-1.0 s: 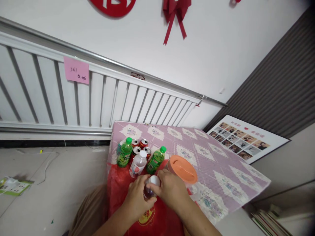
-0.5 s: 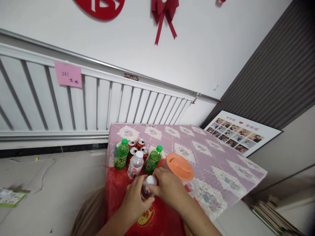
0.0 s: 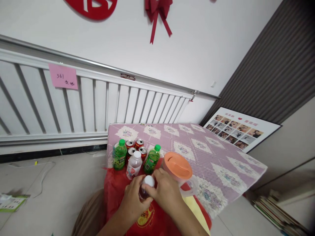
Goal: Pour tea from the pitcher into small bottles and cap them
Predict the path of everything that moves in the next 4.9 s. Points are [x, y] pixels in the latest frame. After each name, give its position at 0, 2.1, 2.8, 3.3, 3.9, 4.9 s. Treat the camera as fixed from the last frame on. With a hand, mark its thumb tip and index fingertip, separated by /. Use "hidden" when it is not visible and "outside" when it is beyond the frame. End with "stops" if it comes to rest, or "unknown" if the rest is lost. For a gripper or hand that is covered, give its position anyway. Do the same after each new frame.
small clear bottle with yellow-white label and white cap: [147, 187] hidden hidden [200, 139] [185, 158] [180, 156]
right hand: [146, 184]/[152, 182] [212, 184]/[208, 180] [214, 187]/[209, 184] [215, 185]/[209, 182] [190, 183]/[184, 177] [187, 186]/[182, 179]

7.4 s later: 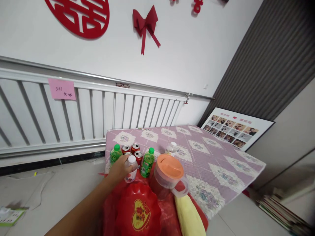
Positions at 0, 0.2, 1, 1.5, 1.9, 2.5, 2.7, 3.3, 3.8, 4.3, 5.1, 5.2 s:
small clear bottle with pink-white label: [130, 170] [131, 171] [144, 210] [145, 211] [144, 210] stops
white bottle cap: [132, 159] [129, 161] [144, 200] [145, 201] [145, 200] [145, 198] [145, 199] [145, 198] [145, 199] [146, 198] [163, 195] [169, 199]
left hand: [132, 165]/[132, 159] [133, 168]/[131, 160] [147, 212]/[147, 195] [144, 212]/[147, 196] [143, 216]/[147, 197] [144, 218]/[148, 196] stops

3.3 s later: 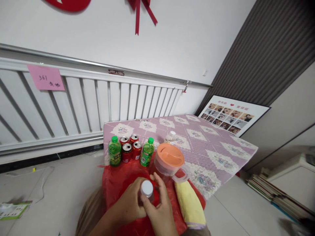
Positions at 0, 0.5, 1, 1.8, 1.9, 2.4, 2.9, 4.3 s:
white bottle cap: [147, 187] [147, 188] [147, 187] [166, 184] [171, 186] hidden hidden [173, 210]
right hand: [146, 194]/[152, 174] [146, 195]/[155, 174] [146, 194]/[149, 178] [163, 187]/[163, 174] [169, 189]/[169, 175] [179, 206]/[171, 195] [175, 213]/[166, 204] [154, 227]/[157, 199]

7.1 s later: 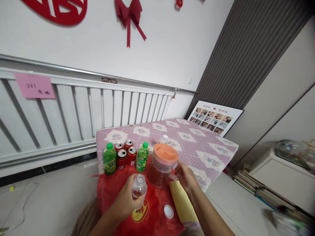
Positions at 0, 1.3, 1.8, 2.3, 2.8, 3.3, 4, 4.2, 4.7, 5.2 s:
clear pitcher with orange lid: [163, 165] [174, 182] [168, 183] [167, 183] [166, 183] [167, 183] [167, 183] [167, 183] [167, 183] [170, 183]
right hand: [178, 159]/[181, 170] [190, 166]/[195, 175] [180, 165]/[188, 175] unknown

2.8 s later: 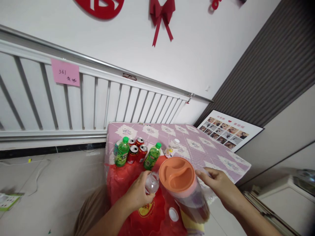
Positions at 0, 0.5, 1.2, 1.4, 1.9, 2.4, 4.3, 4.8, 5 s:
clear pitcher with orange lid: [184, 188] [185, 188] [185, 188] [185, 188] [186, 188] [189, 189] [192, 189] stops
right hand: [193, 170]/[206, 181] [192, 168]/[207, 179] [192, 167]/[206, 179] [192, 167]/[208, 178] [193, 166]/[208, 176] [195, 167]/[209, 179] [197, 165]/[212, 178] stops

